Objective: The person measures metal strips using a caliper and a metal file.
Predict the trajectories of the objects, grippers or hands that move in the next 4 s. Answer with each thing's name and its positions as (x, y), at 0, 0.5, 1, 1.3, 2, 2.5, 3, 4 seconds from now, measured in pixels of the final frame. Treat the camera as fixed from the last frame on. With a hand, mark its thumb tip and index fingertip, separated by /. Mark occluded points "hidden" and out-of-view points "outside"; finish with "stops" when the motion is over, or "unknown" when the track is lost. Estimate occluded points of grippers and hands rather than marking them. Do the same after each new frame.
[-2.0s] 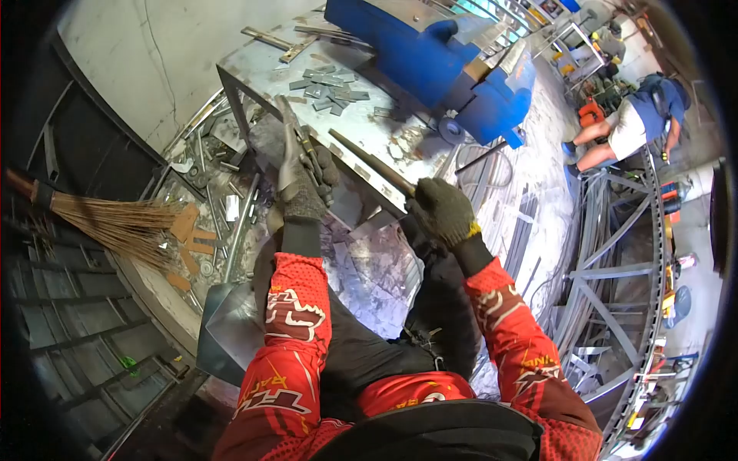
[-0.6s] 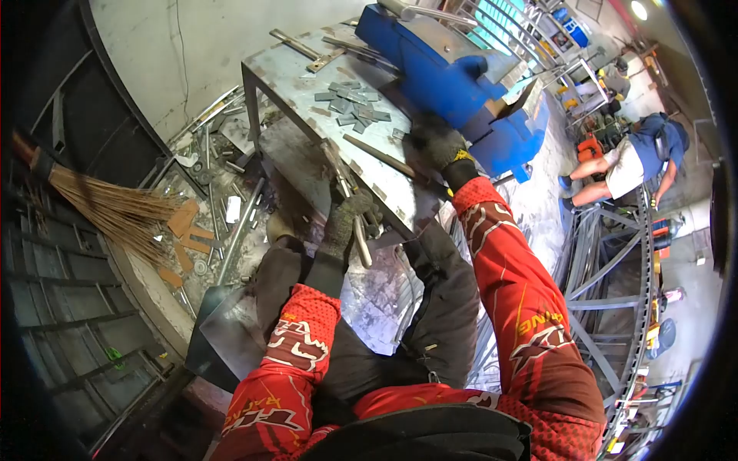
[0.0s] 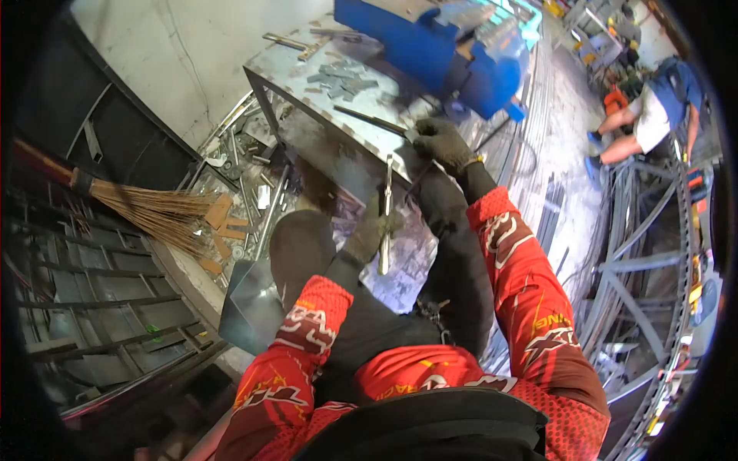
silver locking pliers: (386, 217) (387, 217) (388, 216) (386, 217) (386, 216) (386, 216) (388, 213) (432, 229)
small flat metal strip: (411, 135) (403, 155) (402, 159) (401, 162) (403, 163) (405, 167) (407, 162) (460, 211)
left hand: (401, 217)/(393, 201) (402, 228)/(392, 193) (400, 227)/(393, 193) (398, 226)/(391, 197) (400, 226)/(391, 195) (395, 229)/(387, 195) (397, 224)/(391, 193) (431, 250)/(424, 214)
right hand: (414, 139)/(419, 142) (414, 159)/(405, 148) (410, 164)/(401, 153) (408, 167)/(401, 156) (407, 167)/(405, 159) (417, 169)/(413, 170) (416, 161)/(414, 171) (426, 226)/(420, 230)

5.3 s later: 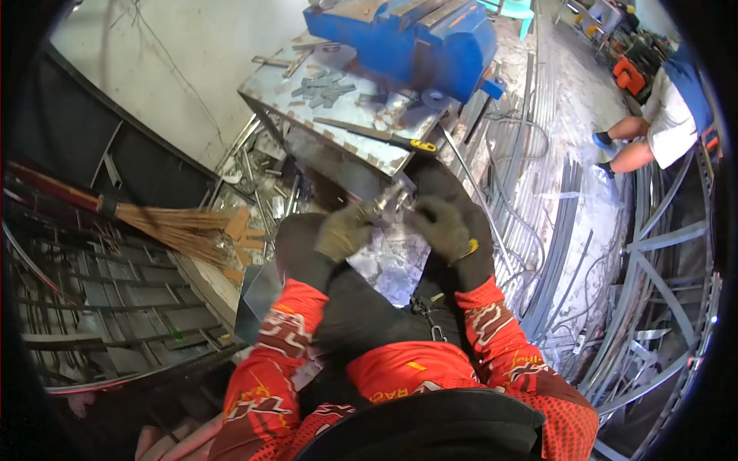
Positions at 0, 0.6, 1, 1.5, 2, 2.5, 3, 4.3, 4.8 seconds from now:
metal file with yellow-black handle: (376, 135) (380, 133) (408, 183) (389, 171) (406, 184) (409, 168) (416, 196) (395, 172) (415, 193)
silver locking pliers: (378, 205) (356, 193) stops
small flat metal strip: (405, 182) (390, 178) (389, 182) (389, 181) (388, 180) (390, 179) (397, 187) stops
left hand: (376, 230)/(375, 209) (351, 212)/(346, 198) (355, 214)/(351, 199) (352, 212)/(352, 198) (353, 211)/(351, 199) (349, 213)/(347, 197) (354, 217)/(351, 196) (352, 219)/(358, 198) (353, 220)/(357, 197)
right hand: (408, 219)/(416, 213) (405, 145)/(410, 132) (432, 218)/(437, 199) (412, 203)/(403, 174) (431, 220)/(422, 188) (428, 205)/(422, 204) (436, 216)/(436, 225) (414, 188)/(417, 195) (434, 213)/(434, 221)

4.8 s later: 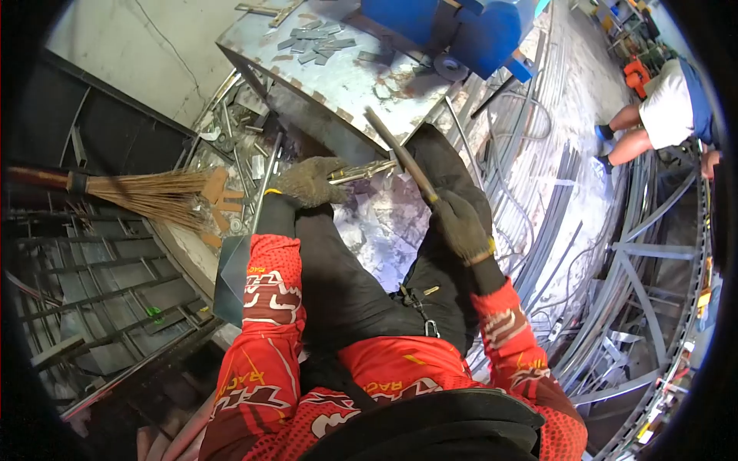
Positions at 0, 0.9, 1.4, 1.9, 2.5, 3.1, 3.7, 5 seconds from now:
metal file with yellow-black handle: (415, 173) (409, 192) (408, 177) (422, 204) (412, 188) (412, 180) (408, 170) (418, 131)
left hand: (344, 202)/(349, 173) (340, 204)/(342, 171) (343, 202)/(342, 174) (337, 196)/(339, 171) (341, 200)/(343, 172) (338, 201)/(341, 171) (342, 195)/(336, 163) (337, 199)/(330, 177)
right hand: (436, 201)/(434, 207) (425, 219)/(423, 228) (423, 207)/(422, 217) (438, 236)/(432, 245) (427, 219)/(425, 230) (425, 213)/(421, 222) (422, 198)/(420, 208) (427, 170)/(418, 178)

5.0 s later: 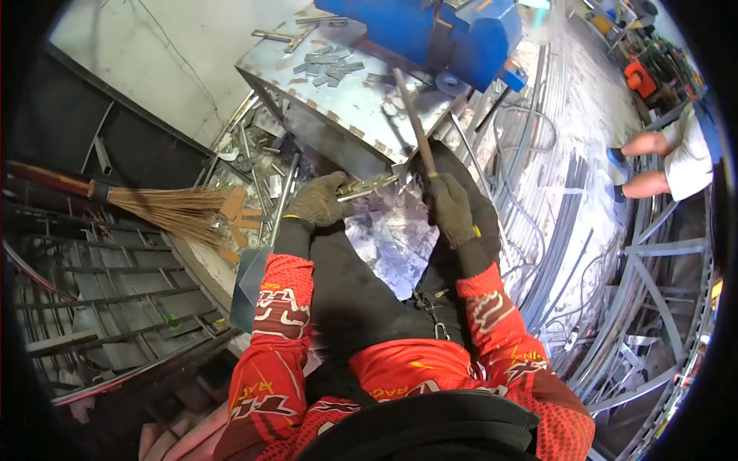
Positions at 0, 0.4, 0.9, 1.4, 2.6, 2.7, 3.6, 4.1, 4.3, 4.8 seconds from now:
metal file with yellow-black handle: (423, 144) (440, 162) (417, 180) (401, 172) (411, 146) (428, 165) (443, 162) (433, 183) (424, 185) (402, 156)
small flat metal strip: (400, 173) (390, 158) (389, 160) (388, 161) (388, 157) (387, 157) (387, 159) (401, 180) (399, 172) (402, 172)
left hand: (351, 209)/(344, 189) (356, 201)/(354, 188) (358, 208)/(351, 198) (359, 210)/(356, 197) (363, 209)/(355, 200) (363, 208)/(357, 197) (354, 216)/(344, 191) (347, 222)/(356, 204) (346, 219)/(356, 203) (349, 216)/(359, 192)
right hand: (433, 179)/(425, 187) (444, 195)/(436, 204) (430, 212)/(424, 221) (414, 200)/(413, 212) (423, 179)/(424, 176) (436, 202)/(435, 198) (448, 197)/(443, 197) (447, 218)/(442, 219) (443, 220)/(439, 222) (420, 181)/(423, 186)

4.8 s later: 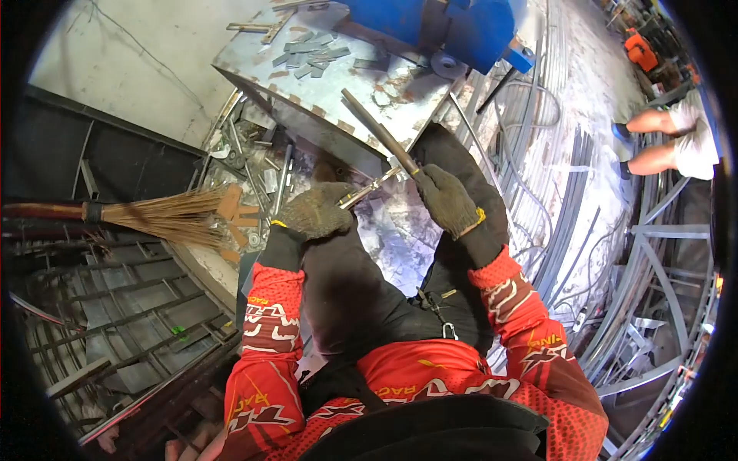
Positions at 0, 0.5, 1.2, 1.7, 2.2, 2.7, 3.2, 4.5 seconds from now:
metal file with yellow-black handle: (398, 151) (404, 160) (406, 160) (418, 169) (459, 150) (455, 160) (465, 154) (418, 181)
silver locking pliers: (362, 192) (363, 191) (365, 192) (368, 190) (349, 187) (335, 198) (346, 170) (363, 181)
small flat metal strip: (399, 168) (398, 169) (402, 171) (404, 169) (383, 153) (363, 165) (372, 137) (398, 171)
left hand: (344, 220)/(353, 192) (346, 222)/(356, 195) (349, 223)/(356, 199) (351, 221)/(358, 194) (346, 218)/(346, 198) (332, 233)/(324, 200) (347, 208)/(324, 174) (344, 194)/(344, 179)
right hand: (419, 178)/(423, 181) (428, 187)/(432, 196) (432, 181)/(438, 190) (446, 188)/(447, 197) (460, 182)/(454, 193) (464, 207)/(455, 209) (475, 198)/(471, 194) (439, 214)/(433, 222)

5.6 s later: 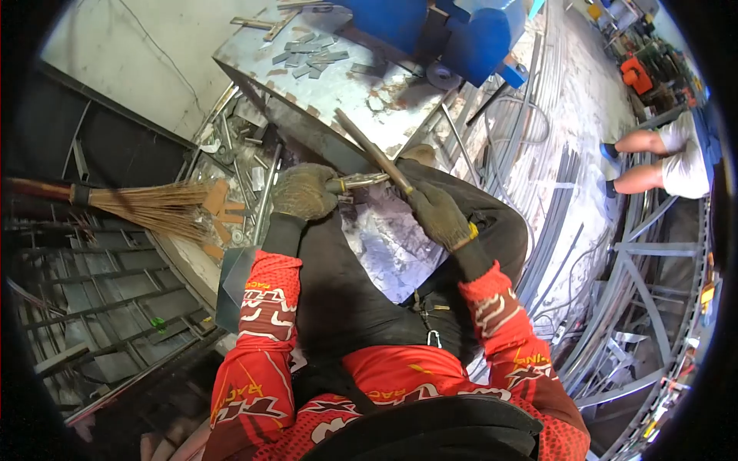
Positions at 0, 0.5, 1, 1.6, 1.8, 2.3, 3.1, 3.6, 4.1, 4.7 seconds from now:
metal file with yellow-black handle: (390, 168) (384, 142) (402, 182) (406, 190) (383, 154) (395, 167) (397, 180) (431, 177) (427, 184) (386, 154)
silver locking pliers: (352, 182) (352, 181) (352, 182) (352, 181) (351, 181) (352, 181) (351, 181) (334, 165) (380, 211) (376, 215)
small flat metal strip: (387, 176) (387, 172) (386, 173) (388, 176) (386, 174) (387, 175) (385, 174) (365, 125) (371, 158) (373, 161)
left hand: (333, 192)/(331, 182) (332, 191)/(333, 180) (331, 195)/(332, 179) (331, 193)/(329, 179) (333, 193)/(330, 180) (334, 192)/(332, 178) (333, 193)/(333, 180) (347, 197)/(338, 180) (400, 225)/(392, 209) (390, 234)/(387, 216)
right hand: (408, 195)/(415, 200) (398, 171)/(399, 180) (418, 212)/(416, 223) (424, 220)/(425, 231) (398, 182)/(403, 188) (411, 196)/(414, 207) (411, 213)/(409, 226) (435, 210)/(428, 222) (434, 221)/(427, 227) (397, 206)/(401, 192)

